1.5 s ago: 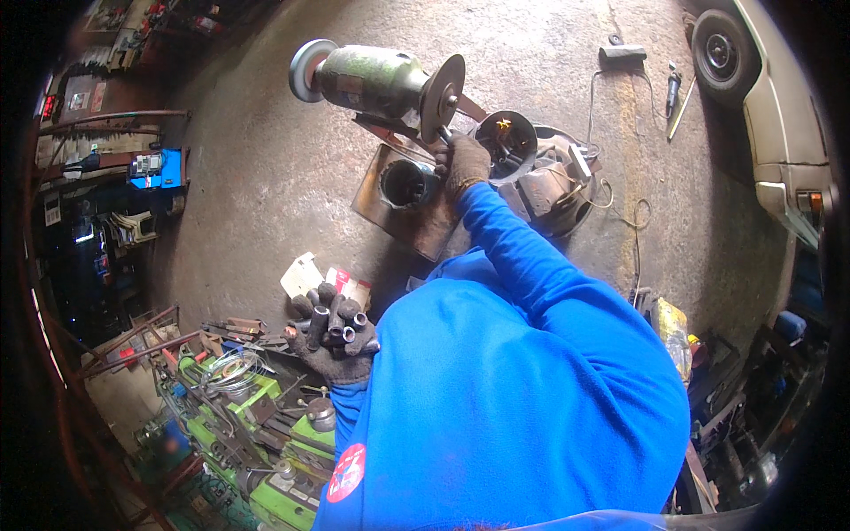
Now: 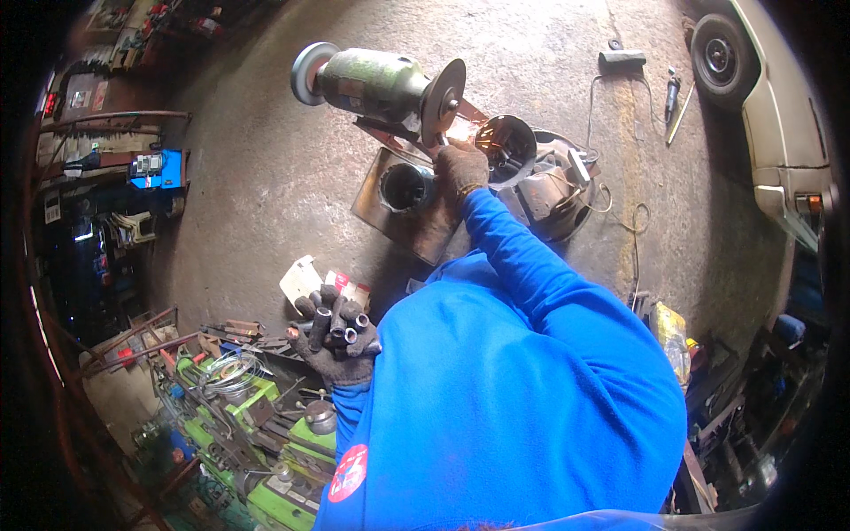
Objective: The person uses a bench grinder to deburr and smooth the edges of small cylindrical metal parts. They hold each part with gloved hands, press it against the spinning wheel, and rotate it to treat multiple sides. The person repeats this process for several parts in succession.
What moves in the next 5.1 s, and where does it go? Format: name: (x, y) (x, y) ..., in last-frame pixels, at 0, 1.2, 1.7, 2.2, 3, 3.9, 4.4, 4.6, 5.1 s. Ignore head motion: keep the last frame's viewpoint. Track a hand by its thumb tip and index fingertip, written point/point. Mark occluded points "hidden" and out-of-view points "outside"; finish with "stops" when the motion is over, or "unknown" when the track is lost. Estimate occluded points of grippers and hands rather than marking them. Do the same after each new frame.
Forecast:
short metal tube: (444, 141) (451, 145) (444, 140) (444, 140) (454, 139) (444, 142) (445, 142) (448, 140) (462, 149)
right hand: (441, 154)/(442, 148) (453, 145)/(444, 139) (438, 152)/(441, 139) (442, 146)/(446, 135) (458, 147)/(457, 132) (439, 149)/(441, 138) (442, 145)/(440, 141) (446, 148)/(446, 133) (462, 168)/(454, 165)

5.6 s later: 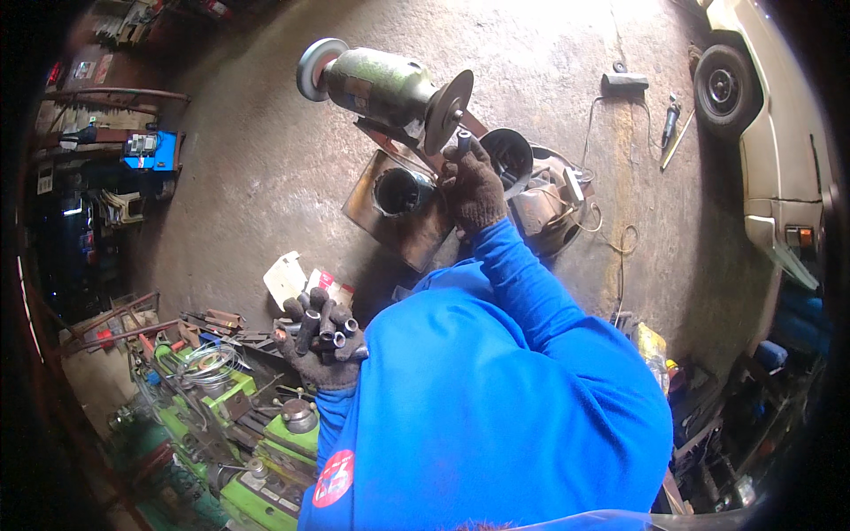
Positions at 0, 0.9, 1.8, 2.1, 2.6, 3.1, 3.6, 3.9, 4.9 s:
short metal tube: (464, 141) (476, 161) (463, 158) (452, 150) (447, 146) stops
left hand: (271, 329)/(314, 292) (273, 322)/(305, 298) (276, 334)/(288, 302) (272, 331)/(299, 292) (276, 321)/(304, 299) (272, 322)/(302, 293) (271, 327)/(291, 295) (273, 317)/(306, 295) (273, 322)/(298, 295)
right hand: (453, 161)/(455, 139) (456, 171)/(460, 149) (465, 161)/(466, 153) (460, 151)/(460, 142) (453, 147)/(453, 142) (455, 146)/(452, 148) (450, 149)/(447, 150) (450, 150)/(451, 140) (449, 147)/(447, 144)

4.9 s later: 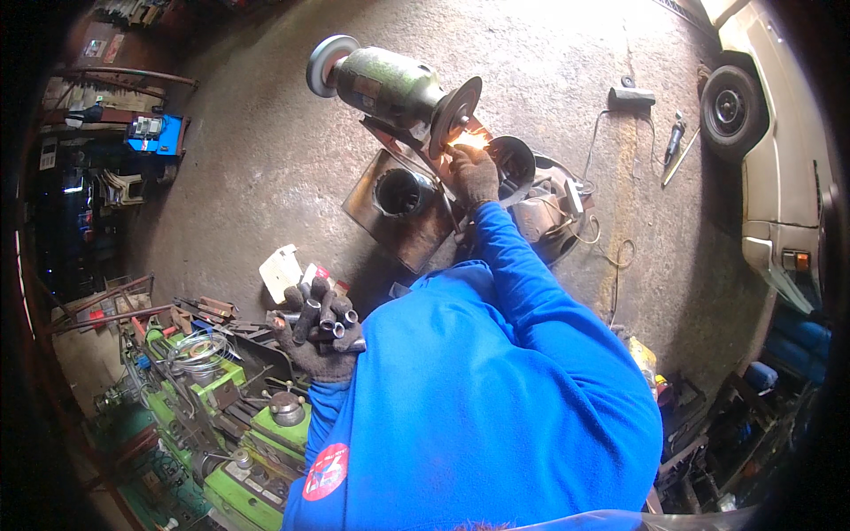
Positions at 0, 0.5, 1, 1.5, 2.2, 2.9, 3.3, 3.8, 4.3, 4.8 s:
short metal tube: (452, 150) (450, 151) (468, 165) (483, 173) (475, 169) (461, 157) (455, 152) (450, 153) hidden hidden
bunch of short metal tubes: (327, 323) (326, 322) (324, 322) (325, 322) (324, 322) (323, 322) (323, 321) (324, 322) (285, 332) (271, 332)
left hand: (274, 312)/(301, 287) (273, 316)/(303, 287) (271, 318)/(293, 284) (272, 318)/(306, 284) (279, 306)/(313, 290) (272, 313)/(302, 279) (272, 323)/(289, 290) (274, 323)/(290, 285) (245, 344)/(249, 311) (239, 325)/(243, 302)
right hand: (457, 151)/(455, 148) (461, 151)/(453, 151) (478, 167)/(455, 167) (498, 166)/(464, 163) (488, 176)/(471, 156) (463, 170)/(461, 152) (456, 157)/(453, 149) (454, 152)/(453, 148) (465, 224)/(469, 220) (445, 200)/(454, 189)

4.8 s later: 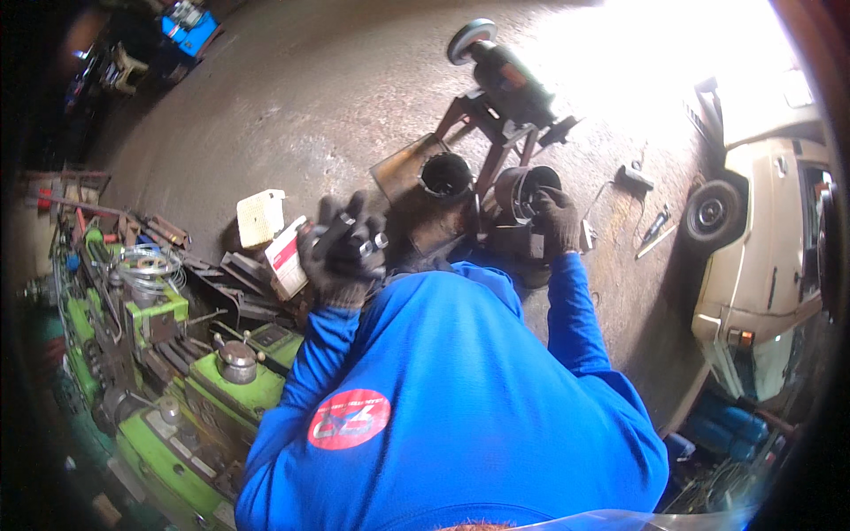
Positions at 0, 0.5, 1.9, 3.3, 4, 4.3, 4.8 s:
short metal tube: hidden (382, 205) (559, 202) (590, 197) (559, 177) (543, 162) (533, 159)
bunch of short metal tubes: (351, 246) (376, 216) (472, 215) (476, 229) (467, 226) (477, 221) (483, 214)
left hand: (301, 226)/(335, 197) (343, 187)/(375, 167) (430, 180)/(464, 158) (444, 193)/(478, 183) (434, 193)/(467, 178) (439, 189)/(478, 174) (450, 180)/(476, 163)
right hand: (538, 193)/(539, 188) (407, 213)/(416, 205) (559, 210)/(556, 194) (576, 210)/(570, 200) (546, 193)/(553, 173) (546, 167)/(541, 161) (539, 161)/(532, 160)

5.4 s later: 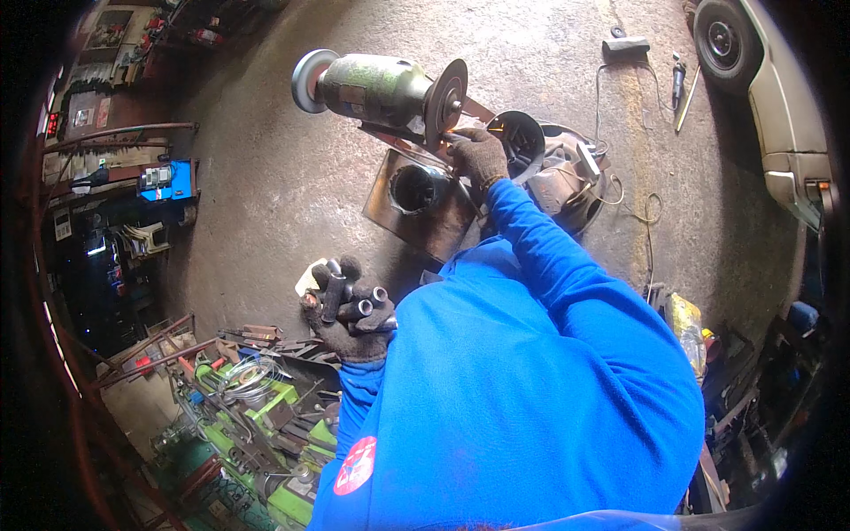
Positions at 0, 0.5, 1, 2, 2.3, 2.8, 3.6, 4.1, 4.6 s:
bunch of short metal tubes: (352, 300) (356, 303) (358, 304) (360, 310) (359, 304) (357, 303) (357, 300) (358, 310) (362, 316)
left hand: (306, 299)/(317, 270) (306, 302)/(319, 272) (310, 302)/(321, 273) (309, 308)/(322, 279) (308, 304)/(319, 275) (309, 305)/(318, 277) (309, 302)/(321, 270) (309, 311)/(318, 282) (311, 315)/(325, 285)
right hand: (451, 141)/(450, 137) (450, 141)/(450, 136) (453, 147)/(452, 137) (455, 157)/(453, 138) (450, 150)/(451, 133) (451, 157)/(449, 140) (457, 138)/(450, 135) (459, 165)/(454, 143) (463, 146)/(455, 132)

